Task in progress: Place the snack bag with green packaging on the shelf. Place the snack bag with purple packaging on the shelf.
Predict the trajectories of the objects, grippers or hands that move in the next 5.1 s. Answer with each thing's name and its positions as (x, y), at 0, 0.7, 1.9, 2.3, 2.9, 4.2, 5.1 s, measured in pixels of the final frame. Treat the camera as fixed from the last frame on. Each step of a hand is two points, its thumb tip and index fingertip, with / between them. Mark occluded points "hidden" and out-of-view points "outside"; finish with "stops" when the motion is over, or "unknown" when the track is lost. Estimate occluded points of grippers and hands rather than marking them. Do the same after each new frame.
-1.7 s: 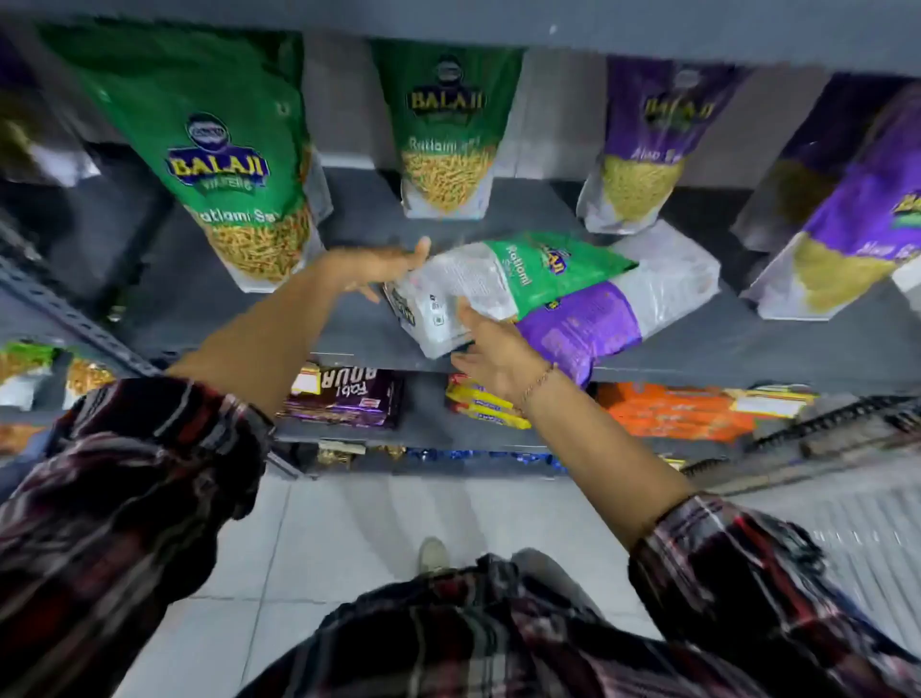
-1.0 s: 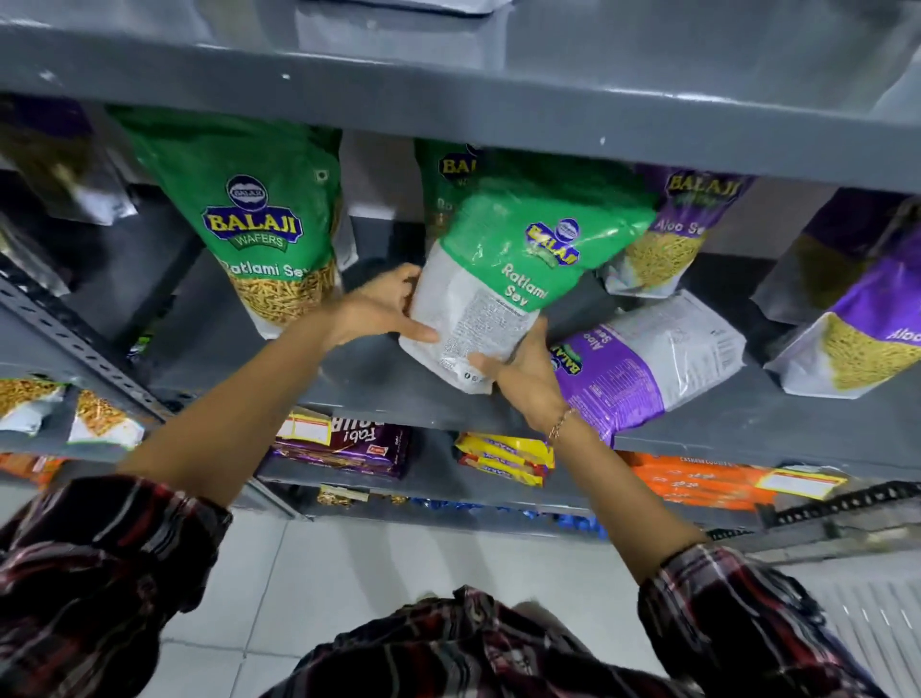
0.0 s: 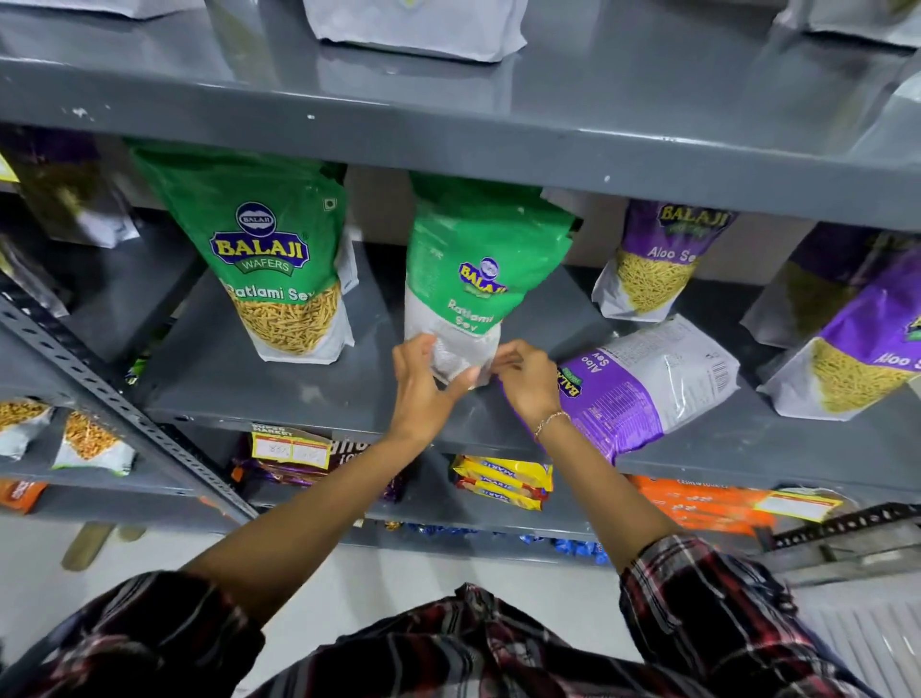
green Balaji Ratlami Sev bag: (475, 276) (452, 275) (443, 274) stops
purple Balaji Aloo Sev bag: (633, 389) (633, 389) (605, 408) (645, 340) (696, 302) (695, 307) (718, 348)
left hand: (479, 375)/(436, 341) (411, 315)/(423, 299) (651, 445)/(666, 461) (644, 373)/(629, 390) (654, 314)/(649, 318) (617, 336)/(607, 320) (656, 433)/(623, 368)
right hand: (511, 372)/(493, 361) (491, 361)/(498, 320) (655, 365)/(668, 372) (711, 377)/(702, 364) (705, 362)/(727, 344) (699, 380)/(704, 343) (698, 446)/(699, 404)

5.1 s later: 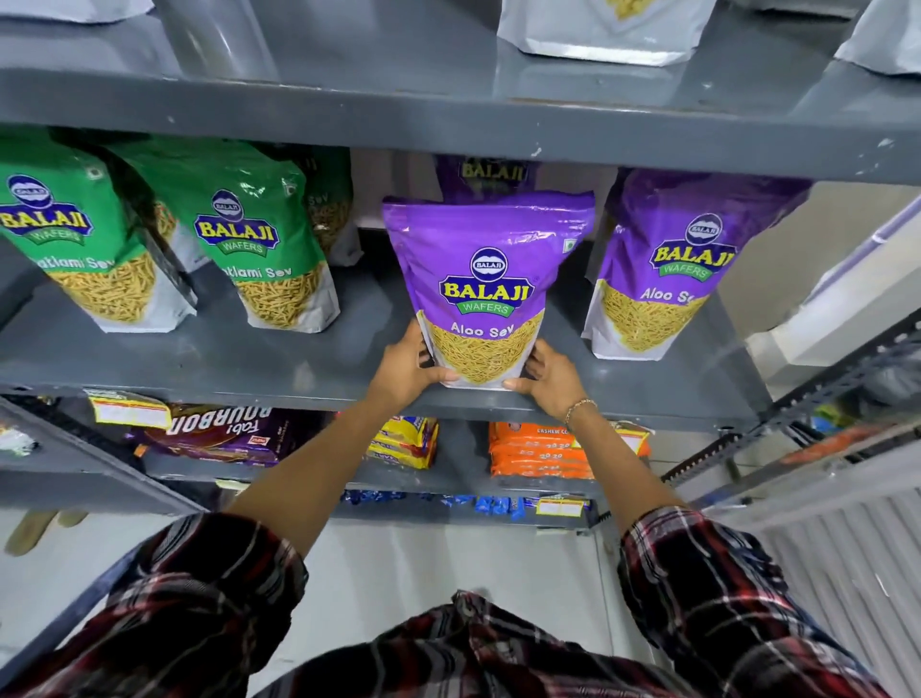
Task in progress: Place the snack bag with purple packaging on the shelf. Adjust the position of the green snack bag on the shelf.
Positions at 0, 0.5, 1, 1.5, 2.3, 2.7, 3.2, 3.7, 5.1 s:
green Balaji Ratlami Sev bag: (247, 237) (247, 237) (247, 237) (247, 237) (247, 237) (247, 237) (253, 237) (244, 266) (112, 300)
purple Balaji Aloo Sev bag: (485, 292) (488, 313) stops
purple Balaji Aloo Sev bag: (679, 262) (679, 262) (679, 262) (690, 292) (687, 342) stops
left hand: (459, 378)/(437, 321) (458, 404)/(420, 341) (630, 360)/(568, 294) (635, 367)/(612, 328) (614, 417)/(600, 398) (352, 384)/(343, 384) (265, 316)/(248, 270) (259, 351)/(245, 310) (95, 317)/(85, 274)
right hand: (502, 388)/(513, 351) (506, 416)/(528, 358) (660, 354)/(707, 317) (677, 376)/(692, 338) (683, 421)/(698, 422) (398, 440)/(403, 440) (288, 324)/(327, 295) (295, 349)/(322, 318) (132, 326)/(177, 279)

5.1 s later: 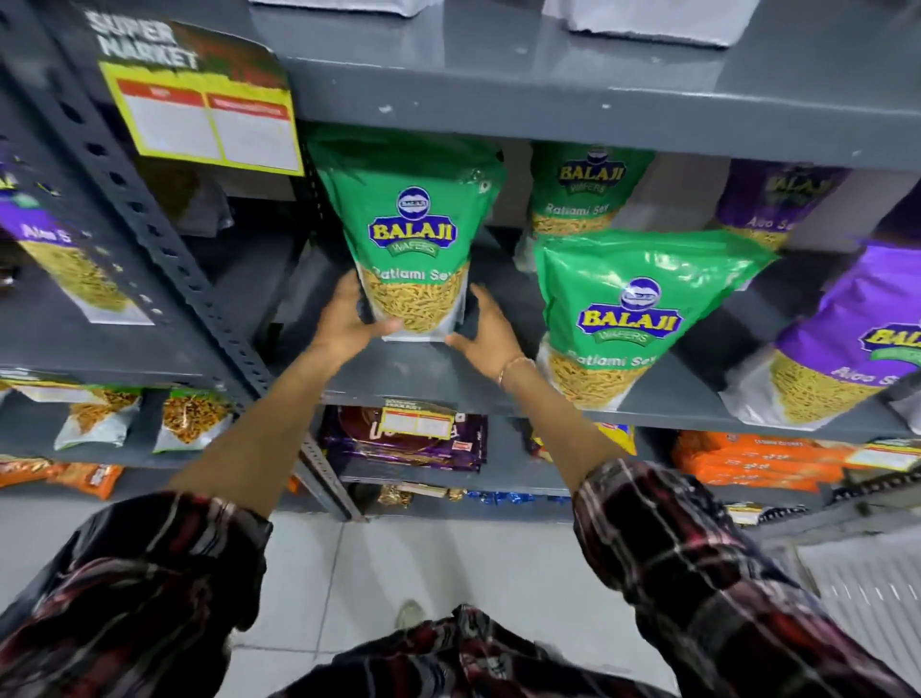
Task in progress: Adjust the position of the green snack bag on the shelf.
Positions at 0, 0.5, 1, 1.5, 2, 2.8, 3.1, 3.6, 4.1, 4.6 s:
green Balaji Ratlami Sev bag: (626, 317) (626, 317) (626, 317) (626, 317) (626, 317) (626, 317) (628, 326) (607, 309) (612, 316) (612, 316)
green Balaji Ratlami Sev bag: (412, 235) (400, 258) (394, 280) (392, 287) (390, 286) (383, 294) stops
left hand: (405, 327)/(373, 282) (383, 341)/(366, 303) (375, 369)/(356, 325) (380, 386)/(350, 333) (401, 394)/(367, 347) (376, 392)/(353, 383) (580, 423)/(529, 341) (592, 404)/(545, 355) (683, 438)/(671, 426) (782, 424)/(739, 382)
right hand: (444, 336)/(473, 289) (435, 344)/(453, 314) (430, 372)/(450, 344) (426, 357)/(470, 307) (480, 214)/(487, 183) (517, 232)/(534, 190) (626, 254)/(632, 220) (640, 225)/(644, 207) (914, 281)/(907, 230) outside

